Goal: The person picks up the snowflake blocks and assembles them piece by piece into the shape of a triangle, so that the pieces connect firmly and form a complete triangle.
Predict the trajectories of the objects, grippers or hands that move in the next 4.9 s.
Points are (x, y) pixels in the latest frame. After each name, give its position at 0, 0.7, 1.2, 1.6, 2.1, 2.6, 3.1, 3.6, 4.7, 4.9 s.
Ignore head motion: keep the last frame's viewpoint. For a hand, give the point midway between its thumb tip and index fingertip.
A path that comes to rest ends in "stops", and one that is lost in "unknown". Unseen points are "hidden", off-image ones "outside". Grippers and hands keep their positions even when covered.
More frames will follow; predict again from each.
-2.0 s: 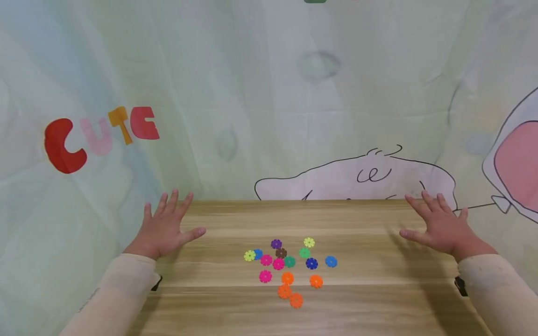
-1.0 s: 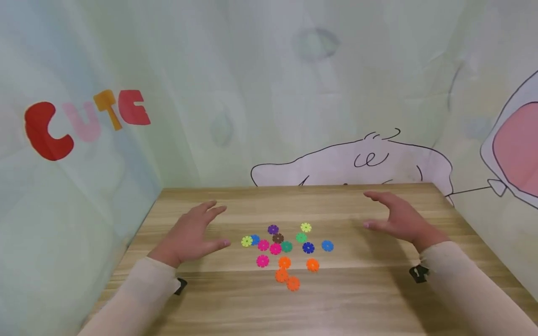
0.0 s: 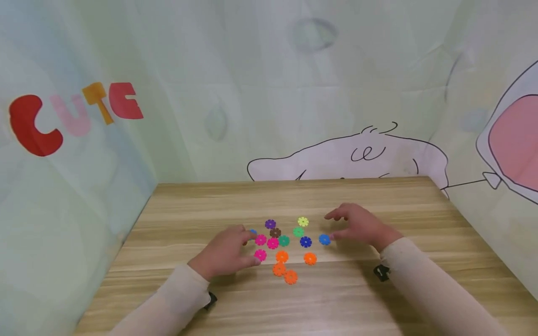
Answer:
pink snowflake block: (261, 255) (261, 255) (260, 255) (261, 255) (265, 246) (275, 230) (280, 228) (286, 234) stops
light blue snowflake block: (324, 240) (325, 239) (325, 241) (325, 240) (322, 232) (312, 224) (304, 224) (301, 231) stops
left hand: (249, 249) (252, 255) (249, 254) (252, 253) (257, 245) (265, 228) (270, 226) (275, 232) (277, 237) (278, 237)
right hand: (316, 226) (314, 240) (315, 240) (315, 239) (310, 231) (300, 223) (293, 223) (289, 230) stops

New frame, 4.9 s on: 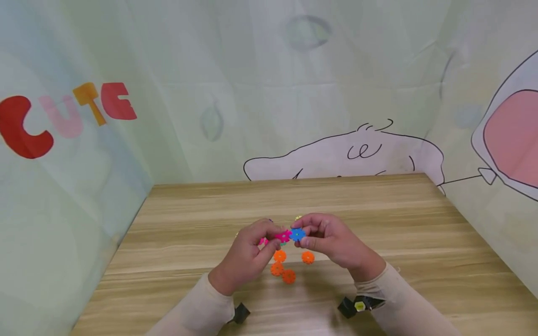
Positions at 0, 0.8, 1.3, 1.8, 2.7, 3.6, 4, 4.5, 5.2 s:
pink snowflake block: (284, 236) (285, 234) (282, 231) (280, 230) (279, 229) (276, 226) (278, 228) (278, 231) (280, 232)
light blue snowflake block: (298, 234) (299, 233) (295, 230) (294, 228) (294, 228) (289, 226) (290, 227) stops
orange snowflake block: (308, 258) (308, 258) (308, 258) (308, 258) (310, 256) (306, 225) (304, 226) (302, 230) (303, 230)
right hand: (286, 234) (286, 232) (287, 227) (295, 245) (301, 255) (292, 223) (289, 225) stops

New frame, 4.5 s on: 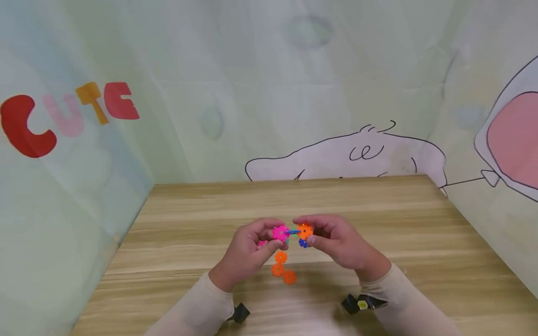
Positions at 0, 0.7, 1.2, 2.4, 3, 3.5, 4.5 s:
light blue snowflake block: (293, 232) (294, 232) (290, 228) (290, 229) (288, 227) stops
orange snowflake block: (305, 231) (306, 232) (302, 227) (303, 228) (299, 226) stops
dark blue snowflake block: (303, 243) (303, 243) (303, 243) (304, 243) (306, 238) (313, 221) (313, 222)
right hand: (289, 229) (291, 227) (296, 218) (295, 244) (295, 238) (300, 221) (300, 222)

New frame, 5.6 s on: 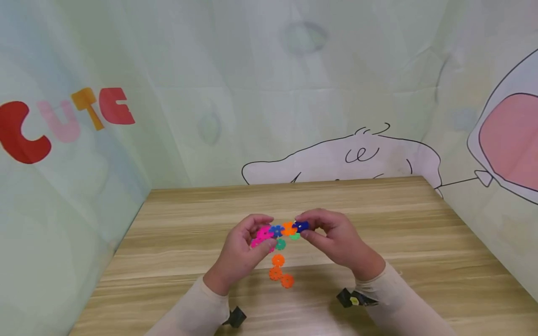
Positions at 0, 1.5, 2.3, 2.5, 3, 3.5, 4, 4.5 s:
pink snowflake block: (264, 233) (250, 237) stops
light blue snowflake block: (277, 231) (262, 231) stops
orange snowflake block: (289, 229) (275, 230) stops
dark blue snowflake block: (301, 226) (287, 226) stops
orange snowflake block: (287, 281) (287, 281) (287, 282) (288, 282) (291, 284) (294, 254) (304, 225) (303, 227)
right hand: (288, 226) (274, 270) (282, 279) (282, 280) (285, 280) (280, 253) (290, 225) (290, 225)

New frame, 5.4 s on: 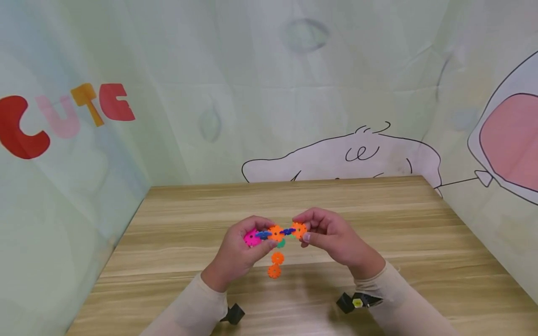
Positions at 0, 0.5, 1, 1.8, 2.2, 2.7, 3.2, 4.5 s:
pink snowflake block: (252, 239) (251, 233) (247, 215) (255, 209) (257, 209) (261, 210) (261, 210) (269, 215)
light blue snowflake block: (264, 235) (263, 231) (257, 221) (257, 218) (257, 218) (261, 219) (260, 220) (266, 225)
orange snowflake block: (277, 233) (275, 229) (268, 227) (263, 232) (261, 234) (262, 235) (262, 236) (268, 239)
dark blue snowflake block: (288, 231) (287, 227) (278, 235) (260, 246) (255, 247) hidden hidden hidden
orange snowflake block: (299, 230) (299, 226) (287, 241) (262, 257) (259, 258) (258, 257) (258, 257) (261, 263)
left hand: (267, 234) (261, 223) (246, 213) (248, 206) (249, 209) (253, 208) (253, 209) (261, 216)
right hand: (288, 228) (287, 227) (278, 242) (285, 226) (294, 212) (291, 216) (290, 223) (285, 222)

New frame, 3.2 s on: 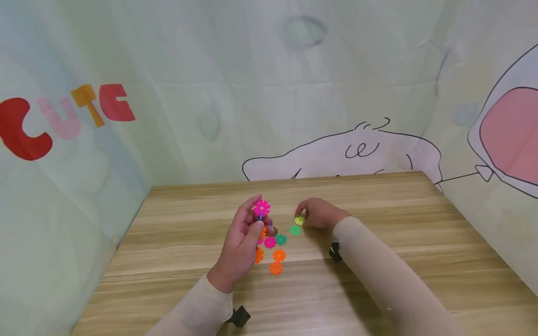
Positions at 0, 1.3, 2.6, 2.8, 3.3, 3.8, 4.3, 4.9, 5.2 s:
pink snowflake block: (261, 208) (269, 213) (279, 220) (278, 219) (272, 215) (267, 213) stops
light blue snowflake block: (261, 217) (267, 223) (275, 230) (275, 229) (270, 225) (265, 223) stops
orange snowflake block: (259, 255) (262, 260) (267, 263) (268, 264) (265, 262) stops
yellow snowflake block: (299, 220) (295, 216) (290, 224) (291, 222) (285, 219) (281, 215) stops
left hand: (253, 207) (261, 214) (270, 222) (270, 221) (264, 216) (260, 213) stops
right hand: (291, 221) (286, 220) (279, 223) (279, 222) (284, 211) (284, 217) (283, 230) stops

